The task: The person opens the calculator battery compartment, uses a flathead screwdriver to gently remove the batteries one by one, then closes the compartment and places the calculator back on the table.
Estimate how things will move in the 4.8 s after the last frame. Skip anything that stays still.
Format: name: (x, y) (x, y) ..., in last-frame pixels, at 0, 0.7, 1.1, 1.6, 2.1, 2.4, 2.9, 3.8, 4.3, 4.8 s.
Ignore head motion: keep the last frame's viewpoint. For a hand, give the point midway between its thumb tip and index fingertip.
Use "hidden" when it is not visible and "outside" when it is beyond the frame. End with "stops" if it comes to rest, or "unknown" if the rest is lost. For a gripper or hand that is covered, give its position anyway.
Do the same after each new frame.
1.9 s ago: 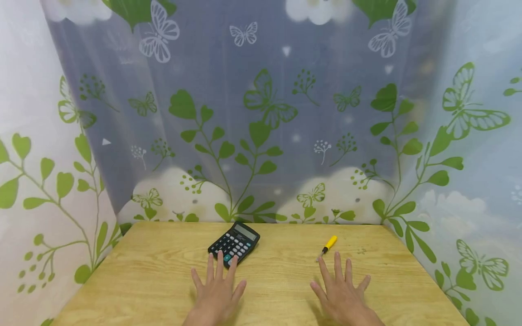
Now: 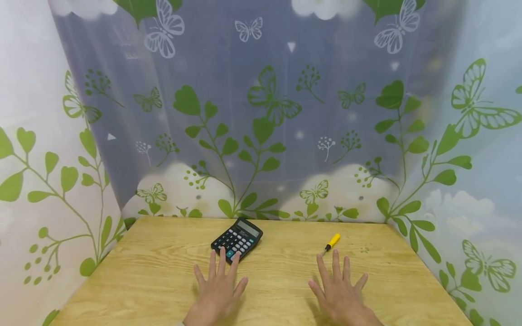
right hand: (311, 262) (311, 261) (311, 260) (307, 256) (293, 252) (286, 249) (277, 244) (267, 241) (261, 240) (259, 241)

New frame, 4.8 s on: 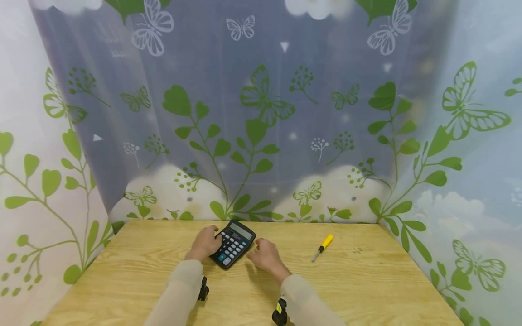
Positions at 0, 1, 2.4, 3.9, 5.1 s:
right hand: (253, 243) (250, 242) (254, 242) (255, 242) (261, 237)

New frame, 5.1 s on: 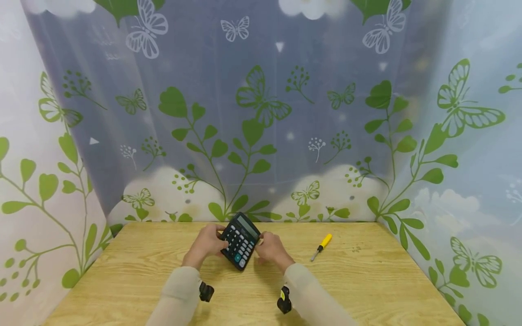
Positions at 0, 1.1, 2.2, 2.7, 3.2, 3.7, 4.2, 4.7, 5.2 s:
black calculator: (239, 241) (244, 241) (250, 241) (256, 242) (260, 247) (261, 251) (261, 258) (259, 268) (258, 270)
left hand: (229, 232) (239, 236) (246, 238) (252, 243) (259, 250) (263, 256) (264, 256) (249, 246) (244, 249)
right hand: (260, 237) (258, 219) (261, 222) (265, 224) (267, 229) (267, 232) (268, 238) (270, 243) (269, 243)

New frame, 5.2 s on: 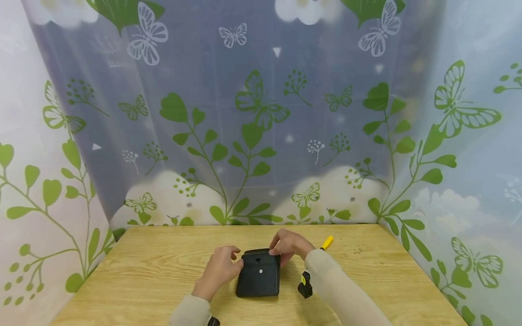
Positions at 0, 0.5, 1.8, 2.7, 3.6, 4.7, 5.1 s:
black calculator: (259, 273) (260, 274) (259, 275) (262, 277) (261, 280) (262, 285) (262, 289)
left hand: (244, 251) (243, 250) (244, 250) (245, 252) (245, 254) (249, 261) (251, 264)
right hand: (270, 246) (270, 247) (268, 247) (270, 251) (271, 254) (273, 259) (273, 263)

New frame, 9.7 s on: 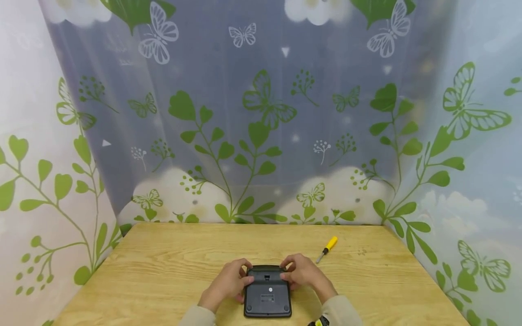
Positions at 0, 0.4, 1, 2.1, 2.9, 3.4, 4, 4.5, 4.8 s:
right hand: (280, 267) (280, 266) (280, 267) (280, 267) (279, 267) (277, 263) (265, 267) stops

